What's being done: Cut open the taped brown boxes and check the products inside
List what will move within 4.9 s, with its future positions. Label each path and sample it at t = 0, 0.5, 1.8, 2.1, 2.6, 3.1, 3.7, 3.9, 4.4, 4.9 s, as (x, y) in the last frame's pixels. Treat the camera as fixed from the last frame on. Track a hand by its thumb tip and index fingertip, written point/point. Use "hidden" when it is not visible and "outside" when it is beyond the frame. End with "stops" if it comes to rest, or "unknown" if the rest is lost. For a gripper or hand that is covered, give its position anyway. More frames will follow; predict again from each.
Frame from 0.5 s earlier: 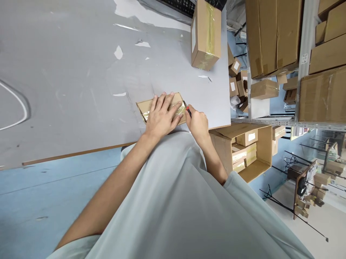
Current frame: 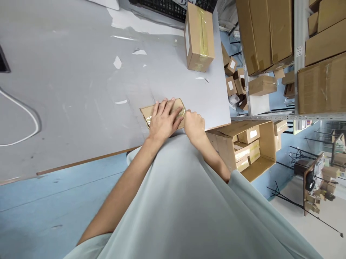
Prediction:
red and black utility knife: (190, 123) (192, 133) (192, 125) (190, 122) (189, 121) stops
left hand: (183, 116)/(184, 107) (183, 115)/(184, 105) (188, 126)/(176, 104) (187, 125)/(177, 104) (186, 124)/(176, 104) (186, 122)/(176, 102) stops

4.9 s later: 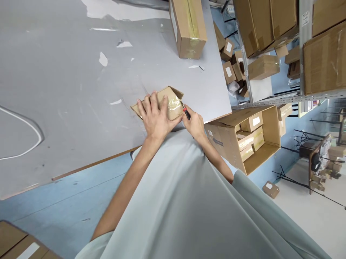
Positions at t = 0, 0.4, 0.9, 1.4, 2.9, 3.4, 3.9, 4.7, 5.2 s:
small brown cardboard shipping box: (159, 105) (160, 108) (160, 107) (158, 106) hidden (146, 117) (149, 119) (147, 120) (150, 119)
red and black utility knife: (187, 112) (185, 114) (184, 113) (186, 105) (194, 103) (194, 109) stops
right hand: (186, 113)/(182, 104) (185, 117)/(186, 107) (185, 118)/(185, 108) (188, 106)/(188, 108) (191, 100)/(192, 100) (158, 110)/(154, 100) (151, 86)/(144, 74) (174, 117)/(172, 104) (174, 127)/(171, 104)

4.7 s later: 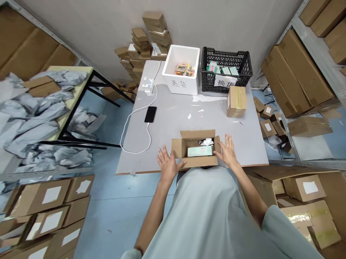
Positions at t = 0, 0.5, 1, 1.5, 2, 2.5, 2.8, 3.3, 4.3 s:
green and pink product box: (200, 151) (203, 151) (202, 150) (202, 150) (197, 154) (196, 152) (184, 140) (187, 130) (170, 89)
left hand: (183, 160)/(175, 152) (206, 153)/(204, 148) unknown
right hand: (215, 152)/(216, 142) (213, 160)/(215, 143) (213, 159)/(215, 142) (212, 153)/(214, 143) (210, 153)/(205, 151) (210, 146)/(207, 139) (199, 158)/(199, 136) (202, 143)/(189, 140) (186, 121)/(188, 90)

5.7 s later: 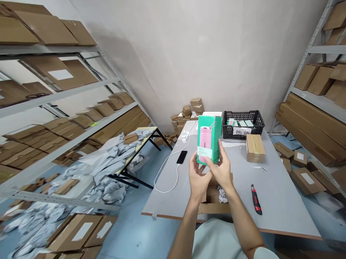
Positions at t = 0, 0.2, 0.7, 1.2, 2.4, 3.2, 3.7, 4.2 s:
green and pink product box: (209, 140) (213, 138) (206, 139) (208, 140) (208, 139) (214, 140) (213, 150) (203, 162)
left hand: (214, 164)/(199, 152) (206, 161)/(204, 153) (210, 161)/(198, 152) (207, 164)/(203, 155) (212, 166)/(201, 156) (203, 165)/(199, 157) (203, 165)/(202, 158) (204, 162)/(201, 154)
right hand: (204, 156)/(217, 137) (212, 153)/(218, 135) (203, 158)/(215, 137) (211, 156)/(213, 138) (207, 157)/(218, 137) (214, 156)/(225, 134) (215, 158)/(227, 138) (205, 169)/(202, 161)

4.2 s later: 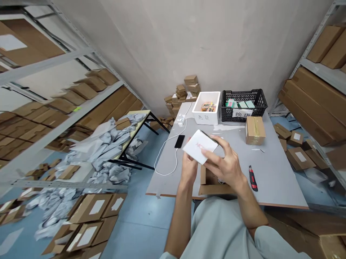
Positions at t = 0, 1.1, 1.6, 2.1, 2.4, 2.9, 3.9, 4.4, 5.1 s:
small brown cardboard shipping box: (216, 178) (216, 178) (216, 178) (216, 178) (217, 175) (190, 183) outside outside outside
green and pink product box: (201, 147) (229, 167) (239, 106) (239, 101) (239, 101) (239, 101) hidden hidden hidden
left hand: (202, 151)/(198, 141) (232, 165)/(232, 166) (241, 108)/(237, 107) (199, 155)/(194, 155) (202, 176)/(201, 178) (172, 201)/(174, 198) outside outside outside
right hand: (203, 159)/(199, 152) (234, 167)/(234, 160) (243, 104)/(242, 103) (241, 149)/(237, 152) (235, 176)/(233, 176) (203, 184)/(207, 178) outside outside outside

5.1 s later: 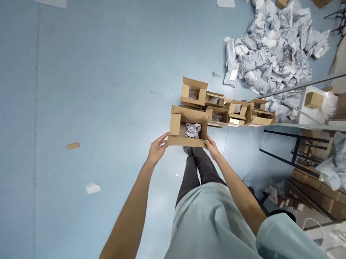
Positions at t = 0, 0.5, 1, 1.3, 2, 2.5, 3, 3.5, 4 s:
small brown cardboard shipping box: (188, 127) (189, 113) (190, 111) (189, 113) (189, 116) (189, 116) (189, 116) hidden hidden
left hand: (172, 142)/(169, 134) (175, 122)/(173, 113) (176, 116)/(174, 110) (177, 118)/(174, 113) (179, 136)/(174, 130) (203, 157)/(198, 140) outside/(265, 237) outside outside
right hand: (203, 140)/(203, 133) (198, 123)/(199, 118) (200, 120)/(200, 115) (198, 119)/(202, 116) (202, 127)/(207, 125) (213, 164)/(210, 154) outside outside outside

